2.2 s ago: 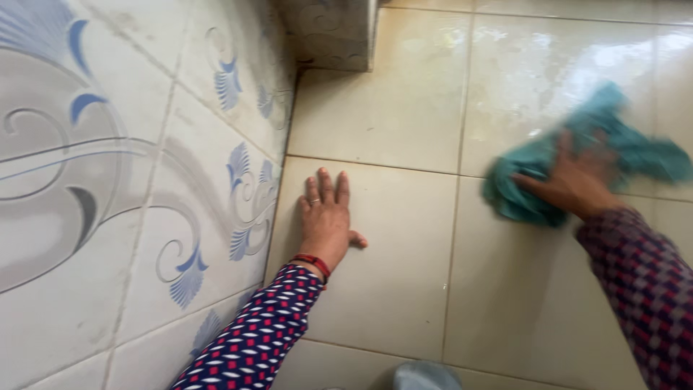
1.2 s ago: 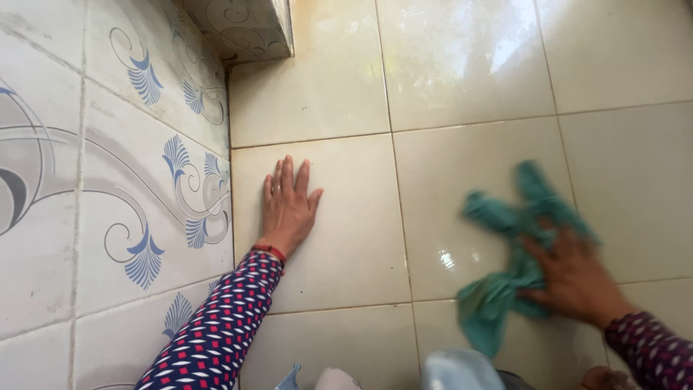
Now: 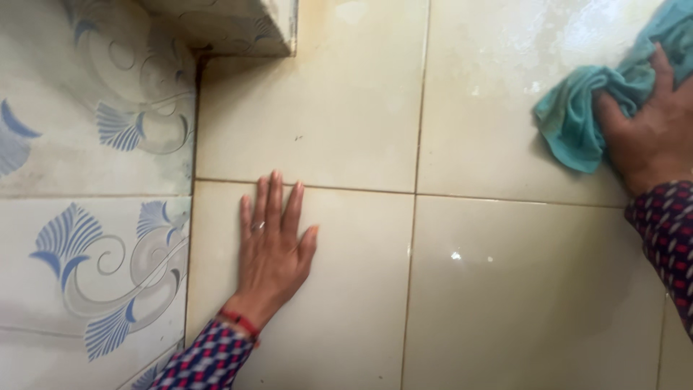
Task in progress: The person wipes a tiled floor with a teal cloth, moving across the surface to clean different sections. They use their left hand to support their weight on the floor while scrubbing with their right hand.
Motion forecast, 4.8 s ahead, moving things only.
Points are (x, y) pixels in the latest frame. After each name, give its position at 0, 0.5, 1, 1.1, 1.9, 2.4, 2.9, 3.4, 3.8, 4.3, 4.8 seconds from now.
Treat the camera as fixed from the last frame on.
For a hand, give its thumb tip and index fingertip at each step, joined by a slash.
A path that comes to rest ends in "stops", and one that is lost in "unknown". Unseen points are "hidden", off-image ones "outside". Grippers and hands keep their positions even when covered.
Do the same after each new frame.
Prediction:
teal cloth: (617, 97) (663, 42) (667, 22) (669, 27) outside outside outside outside outside outside outside
left hand: (317, 226)/(302, 180) (417, 44)/outside (427, 4)/outside (427, 3)/outside outside outside outside outside outside outside (396, 6)/outside
right hand: (607, 113)/(660, 69) (586, 71)/(648, 25) (594, 51)/outside (593, 52)/outside outside (470, 65)/(495, 2) (452, 19)/outside outside outside outside outside

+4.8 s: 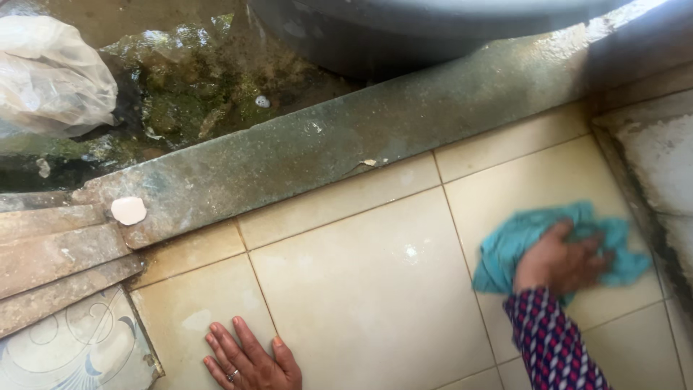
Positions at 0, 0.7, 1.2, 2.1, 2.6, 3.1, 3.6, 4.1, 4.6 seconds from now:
teal cloth: (554, 247) (333, 265) (475, 230) (244, 272) (285, 260) (500, 179) (616, 280) (672, 371) (605, 340)
left hand: (274, 335)/(235, 318) (261, 333)/(220, 312) (264, 338)/(218, 321) (274, 335)/(228, 324) (273, 328)/(227, 315) (262, 330)/(219, 316) (254, 325)/(216, 310) (239, 326)/(202, 317) (248, 332)/(210, 322)
right hand: (566, 221)/(602, 235) (316, 268)/(324, 228) (483, 206)/(514, 204) (223, 300)/(199, 267) (277, 276)/(250, 255) (499, 179)/(503, 156) (629, 276)/(638, 254) outside (576, 338)/(613, 316)

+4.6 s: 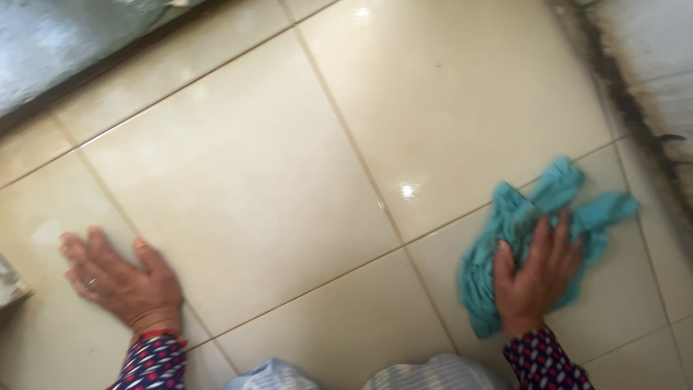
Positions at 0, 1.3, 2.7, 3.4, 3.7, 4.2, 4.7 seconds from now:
teal cloth: (531, 241) (329, 288) (376, 214) (311, 180) (236, 186) (252, 296) (422, 182)
left hand: (142, 241)/(94, 230) (156, 250)/(110, 233) (183, 232)/(132, 213) (188, 261)/(153, 228) (180, 257)/(144, 224) (186, 258)/(155, 221) (186, 260)/(147, 228)
right hand: (500, 239)/(543, 215) (331, 318)/(313, 288) (370, 197)/(389, 179) (294, 170)/(295, 136) (219, 184)/(209, 146) (249, 311)/(231, 282) (420, 175)/(419, 147)

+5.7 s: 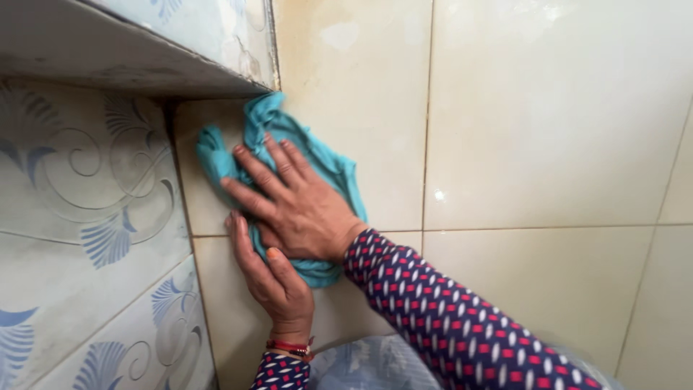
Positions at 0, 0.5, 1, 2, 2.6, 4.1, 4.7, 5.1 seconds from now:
teal cloth: (287, 186) (364, 193) (595, 176) (561, 223) (671, 257) outside outside outside
left hand: (271, 248)/(235, 218) (373, 233)/(338, 192) (485, 180)/(489, 133) (501, 172)/(518, 134) (508, 168)/(524, 127) (543, 203)/(570, 165) (558, 204)/(580, 165) (551, 225)/(572, 188)
right hand: (257, 231)/(232, 184) (345, 239)/(322, 187) (612, 157)/(622, 129) (531, 224)/(542, 192) (681, 248)/outside outside outside outside

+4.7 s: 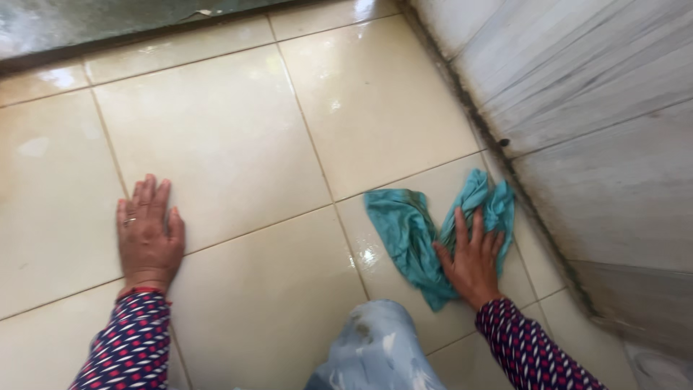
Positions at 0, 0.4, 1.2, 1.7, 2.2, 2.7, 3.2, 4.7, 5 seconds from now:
teal cloth: (442, 238) (395, 222) (336, 240) (261, 256) (260, 199) outside (165, 312) (201, 382) outside
left hand: (175, 210)/(167, 180) (178, 225)/(172, 196) (185, 247)/(163, 215) (309, 280)/(273, 247) (265, 220)/(248, 186) outside (236, 307)/(187, 288) outside outside
right hand: (435, 243)/(459, 207) (381, 236)/(382, 197) (310, 269)/(319, 229) (326, 264)/(319, 229) (365, 238)/(366, 209) (360, 236)/(362, 211) (359, 236)/(361, 209) outside outside

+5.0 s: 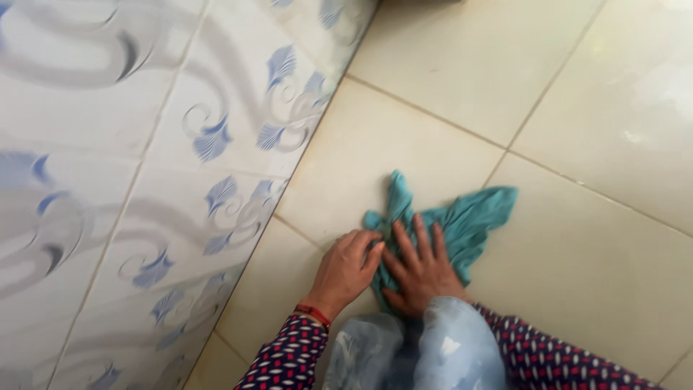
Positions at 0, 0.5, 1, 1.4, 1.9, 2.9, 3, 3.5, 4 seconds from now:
teal cloth: (433, 236) (312, 281) (369, 184) (457, 145) (410, 221) (410, 287) (415, 293) (559, 256) (549, 299)
left hand: (380, 246)/(376, 239) (276, 284)/(273, 289) (346, 218)/(332, 176) (342, 212)/(338, 175) (320, 239)/(323, 229) (336, 196)/(334, 193) (350, 199)/(350, 194) (385, 270)/(402, 223) (323, 262)/(373, 215)
right hand: (384, 293)/(378, 241) (298, 332)/(282, 292) (340, 213)/(337, 172) (415, 162)/(440, 119) (371, 245)/(381, 200) (400, 348)/(388, 312) (390, 346)/(373, 308) (529, 249)/(572, 207) (478, 341)/(517, 298)

